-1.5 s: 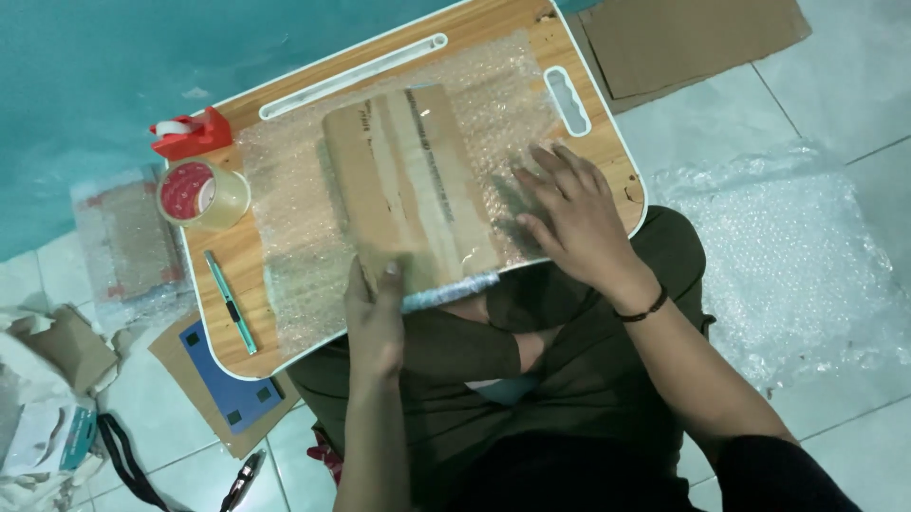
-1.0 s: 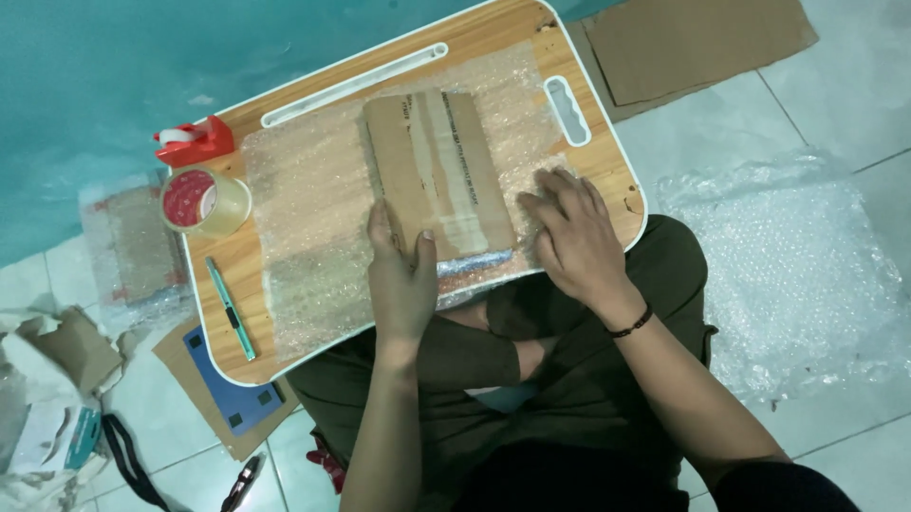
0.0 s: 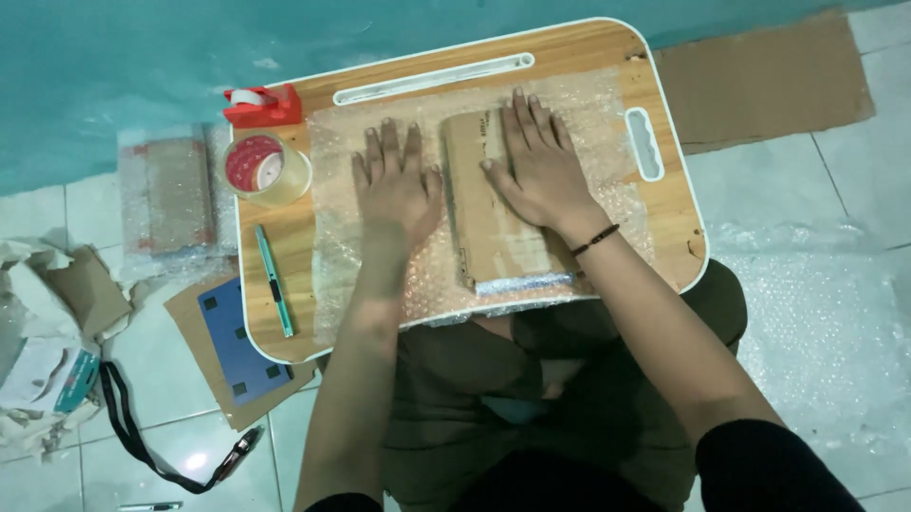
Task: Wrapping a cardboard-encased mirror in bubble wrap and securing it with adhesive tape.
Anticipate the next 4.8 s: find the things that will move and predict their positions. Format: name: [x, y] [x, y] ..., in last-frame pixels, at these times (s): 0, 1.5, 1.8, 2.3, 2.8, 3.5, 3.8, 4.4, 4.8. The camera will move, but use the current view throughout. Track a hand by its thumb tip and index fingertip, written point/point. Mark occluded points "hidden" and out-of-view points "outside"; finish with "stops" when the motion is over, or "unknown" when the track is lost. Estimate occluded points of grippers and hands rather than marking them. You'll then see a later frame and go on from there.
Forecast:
cardboard-encased mirror: [508, 199] [518, 216] [526, 216] [534, 214] [533, 218] [522, 215] [520, 211] stops
clear bubble wrap sheet: [470, 202] [476, 220] [483, 216] [485, 217] [479, 220] stops
left hand: [430, 174]/[408, 129] [526, 197]/[471, 165] [533, 195]/[477, 151] [536, 193]/[488, 145] [533, 199]/[488, 155] [531, 193]/[486, 152] [524, 194]/[477, 146] [520, 191]/[479, 146] [527, 142]/[525, 108]
right hand: [487, 163]/[509, 105] [606, 196]/[635, 180] [609, 195]/[619, 188] [604, 197]/[606, 184] [587, 211]/[596, 173] [553, 244]/[555, 152] [558, 254]/[556, 150] [551, 252]/[553, 149] [550, 250]/[555, 148]

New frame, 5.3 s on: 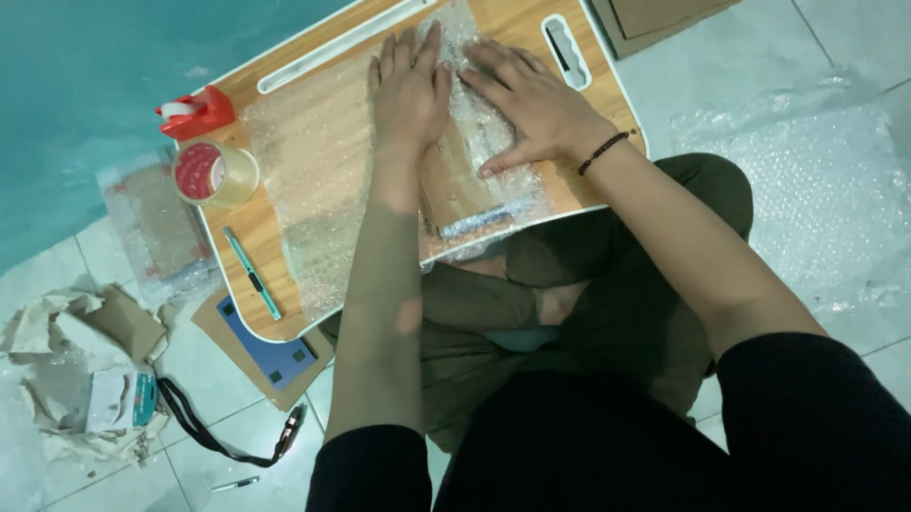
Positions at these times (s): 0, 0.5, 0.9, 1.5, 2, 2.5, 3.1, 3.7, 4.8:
left hand: [445, 67]/[434, 25] [447, 70]/[433, 28] [447, 78]/[435, 36] [481, 90]/[484, 38] [530, 132]/[543, 118] [518, 121]/[545, 104] stops
right hand: [486, 176]/[463, 67] [489, 220]/[490, 131] [493, 227]/[507, 170] [572, 184]/[569, 171] [568, 162]/[585, 134] [549, 155]/[553, 126] [555, 141]/[552, 129] [555, 144]/[550, 134] [558, 147]/[558, 109]

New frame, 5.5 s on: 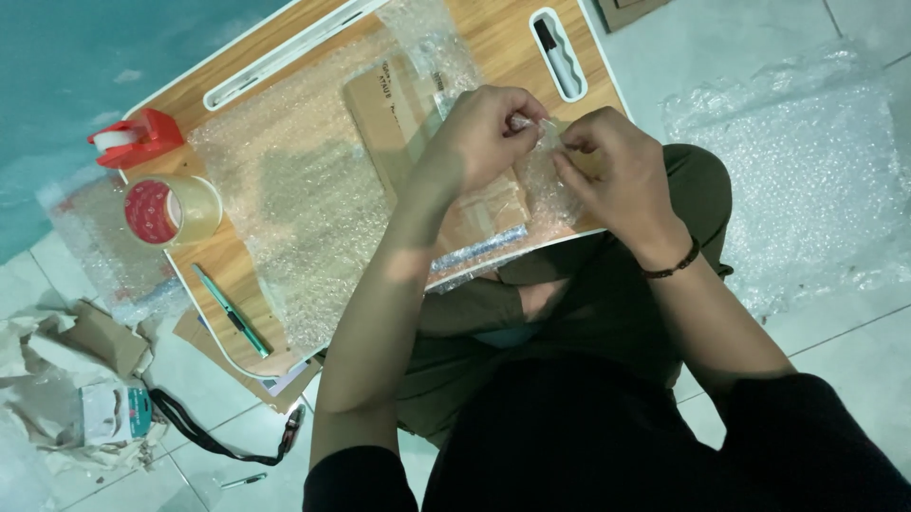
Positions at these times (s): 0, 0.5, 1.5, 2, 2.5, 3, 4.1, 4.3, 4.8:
left hand: [528, 138]/[540, 125] [531, 131]/[547, 121] [522, 130]/[550, 114] [525, 136]/[556, 121] [530, 130]/[555, 115] [530, 135]/[558, 120] stops
right hand: [557, 161]/[570, 140] [562, 156]/[551, 145] [555, 174]/[558, 149] [556, 170]/[561, 156] [555, 173]/[554, 146] [563, 164]/[563, 155] [562, 161]/[557, 154] [560, 163]/[559, 159] [545, 167]/[554, 165]

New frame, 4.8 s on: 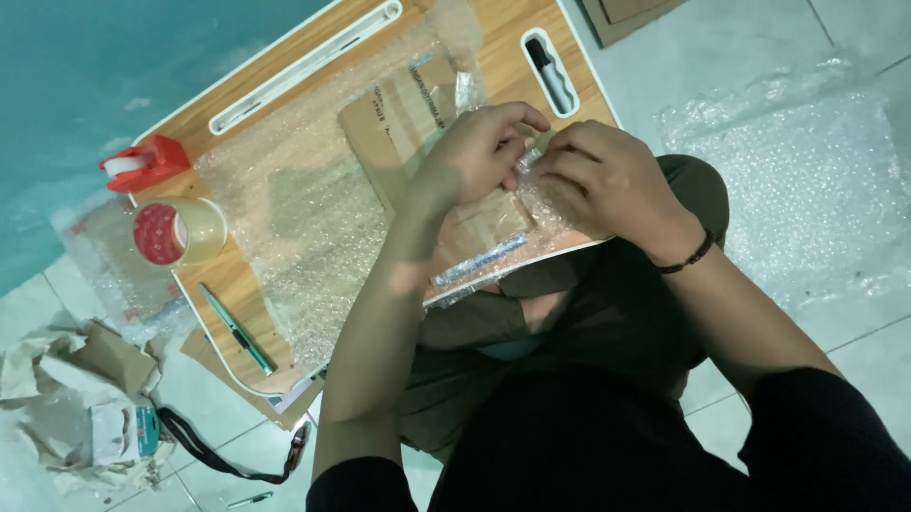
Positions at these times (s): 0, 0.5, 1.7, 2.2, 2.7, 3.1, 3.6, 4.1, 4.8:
left hand: [518, 144]/[543, 134] [521, 143]/[547, 135] [525, 139]/[549, 129] [532, 151]/[550, 123] [531, 179]/[550, 132] [531, 178]/[547, 134] [534, 174]/[535, 160] [530, 166]/[536, 162] [519, 154]/[543, 158]
right hand: [536, 177]/[544, 174] [544, 167]/[545, 167] [550, 182]/[568, 160] [557, 166]/[568, 169] [572, 179]/[583, 169] [565, 179]/[557, 156] [563, 154]/[561, 157] [547, 159]/[553, 148] [541, 144]/[548, 144]

